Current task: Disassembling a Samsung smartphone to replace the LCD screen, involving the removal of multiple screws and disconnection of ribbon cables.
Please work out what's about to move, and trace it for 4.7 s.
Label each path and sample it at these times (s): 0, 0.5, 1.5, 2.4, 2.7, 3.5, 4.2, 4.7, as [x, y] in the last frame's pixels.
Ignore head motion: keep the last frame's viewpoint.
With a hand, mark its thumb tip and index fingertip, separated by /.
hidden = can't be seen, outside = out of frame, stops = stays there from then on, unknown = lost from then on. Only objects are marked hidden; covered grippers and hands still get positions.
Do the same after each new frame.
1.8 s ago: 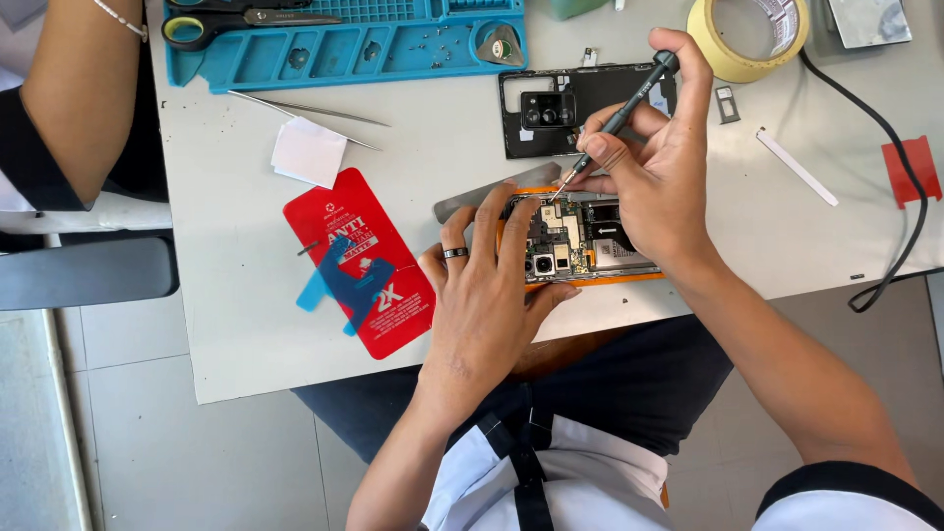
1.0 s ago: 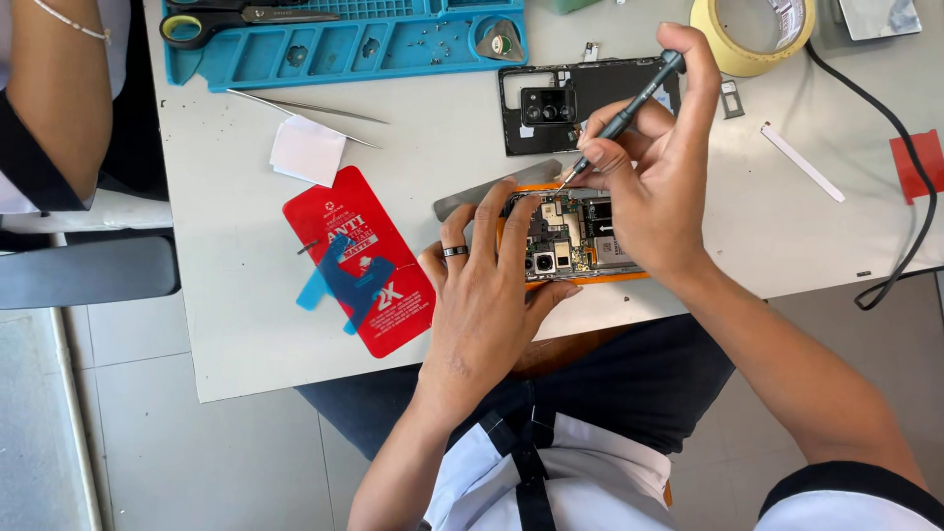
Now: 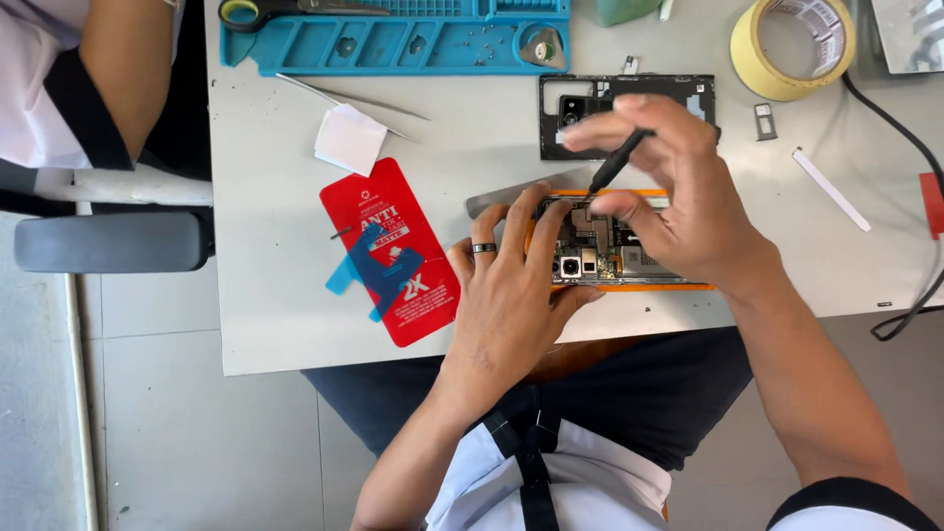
dark precision screwdriver: [614, 164] [617, 169] [618, 169] [505, 0] outside [575, 76] [696, 212] [687, 215]
right hand: [596, 192]/[625, 112] [609, 182]/[624, 132] [579, 199]/[630, 129] [486, 12]/outside outside unknown

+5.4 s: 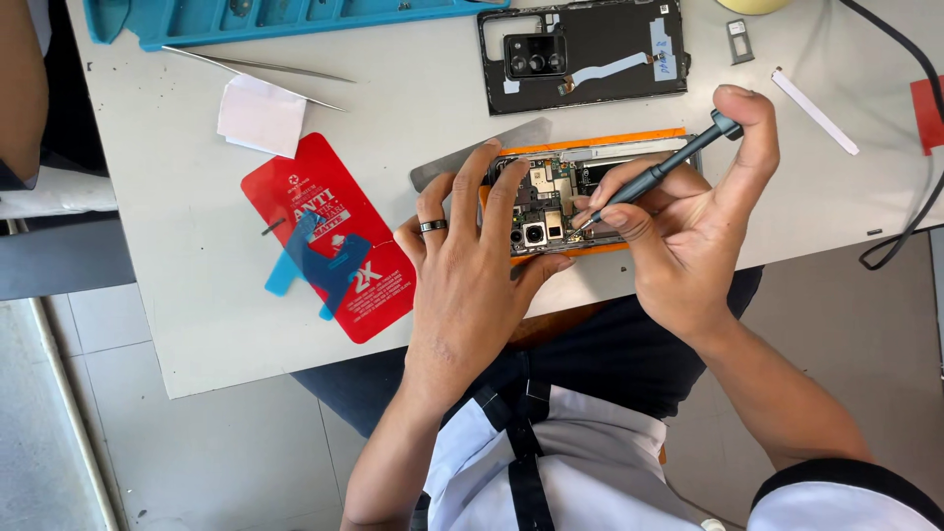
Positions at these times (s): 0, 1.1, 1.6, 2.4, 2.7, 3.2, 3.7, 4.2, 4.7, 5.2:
dark precision screwdriver: [655, 173] [600, 228] [597, 244] [604, 223] [599, 233] [585, 234] [662, 275] [633, 278] [606, 271] [733, 166]
right hand: [605, 203]/[709, 110] [582, 246]/[618, 201] [614, 248]/[601, 233] [590, 266]/[625, 194] [591, 261]/[616, 219] [580, 232]/[596, 210] [686, 235]/[626, 217] [654, 233]/[582, 218] [620, 228]/[589, 229] [739, 175]/[699, 140]

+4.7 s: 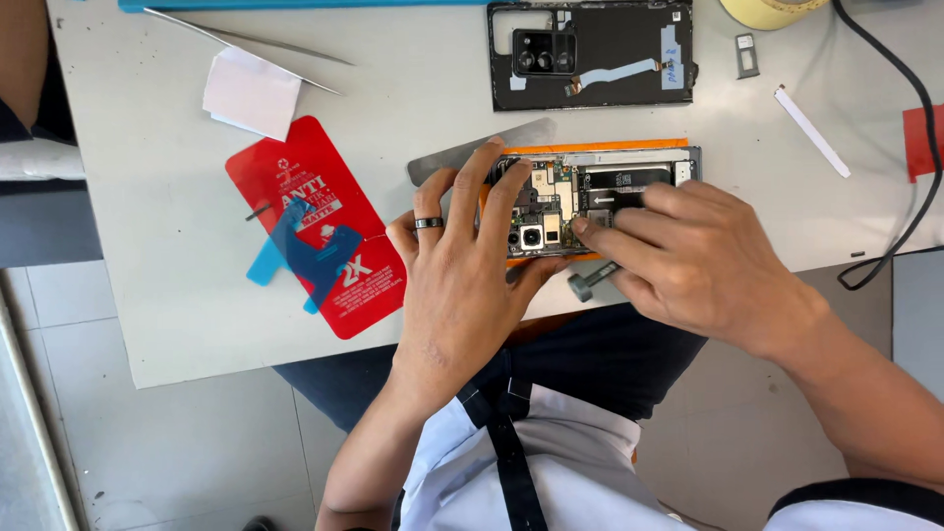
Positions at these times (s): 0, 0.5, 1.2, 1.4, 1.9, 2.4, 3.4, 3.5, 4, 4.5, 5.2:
dark precision screwdriver: [602, 274] [738, 180] outside outside outside stops
opened smartphone with new screen: [593, 201] [602, 208] [597, 208] [597, 210] [626, 209] [668, 162] [608, 20] [605, 27] [618, 35] [628, 34] [634, 33]
left hand: [566, 252]/[523, 168] [569, 255]/[524, 167] [546, 261]/[506, 139] [545, 268]/[513, 133] [572, 269]/[542, 142] [631, 226]/[576, 54] outside/[541, 71] outside/[526, 85] outside/[540, 91] outside/[551, 109] [519, 3]/[557, 115]
right hand: [621, 233]/[590, 232] [746, 189]/[710, 151] outside outside [618, 275]/[620, 132] [656, 226]/[667, 80] outside/[696, 14] [704, 12]/[701, 30] outside/[706, 18] outside outside

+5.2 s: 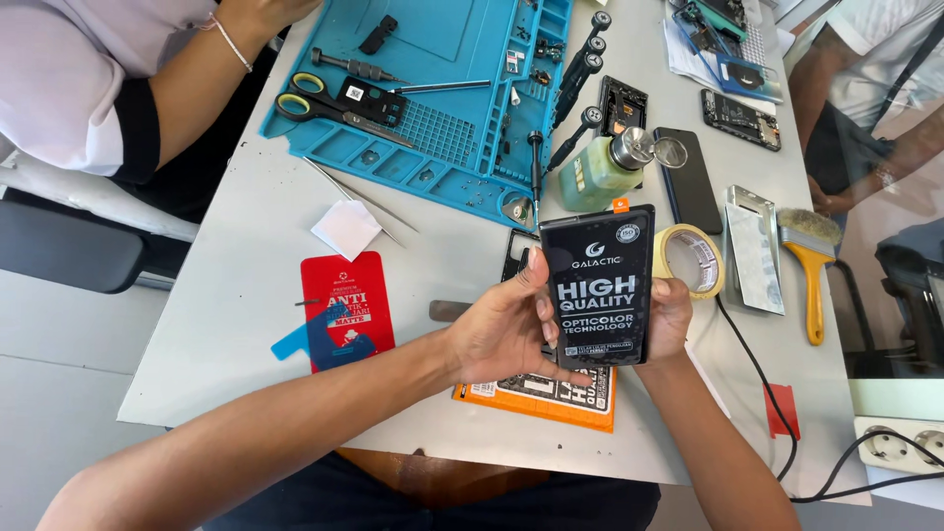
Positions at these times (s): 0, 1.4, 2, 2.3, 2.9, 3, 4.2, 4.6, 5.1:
opened smartphone with new screen: [599, 288] [611, 269] [625, 302] [618, 286] [620, 304] [619, 307] [605, 304] [575, 344] [553, 386]
left hand: [540, 251]/[545, 317] [546, 221]/[557, 283] [625, 201]/[613, 178] [658, 233]/[651, 252] [598, 311]/[634, 302] [593, 318]/[632, 306] [596, 313]/[622, 315] [480, 367]/[493, 355] [452, 418]/[457, 401]
right hand: [652, 282]/[625, 279] [655, 259]/[598, 250] [660, 286]/[562, 271] [659, 271]/[607, 265] [671, 306]/[598, 290] [668, 311]/[605, 308] [653, 313]/[588, 298] [569, 390]/[603, 342] [530, 413]/[568, 382]

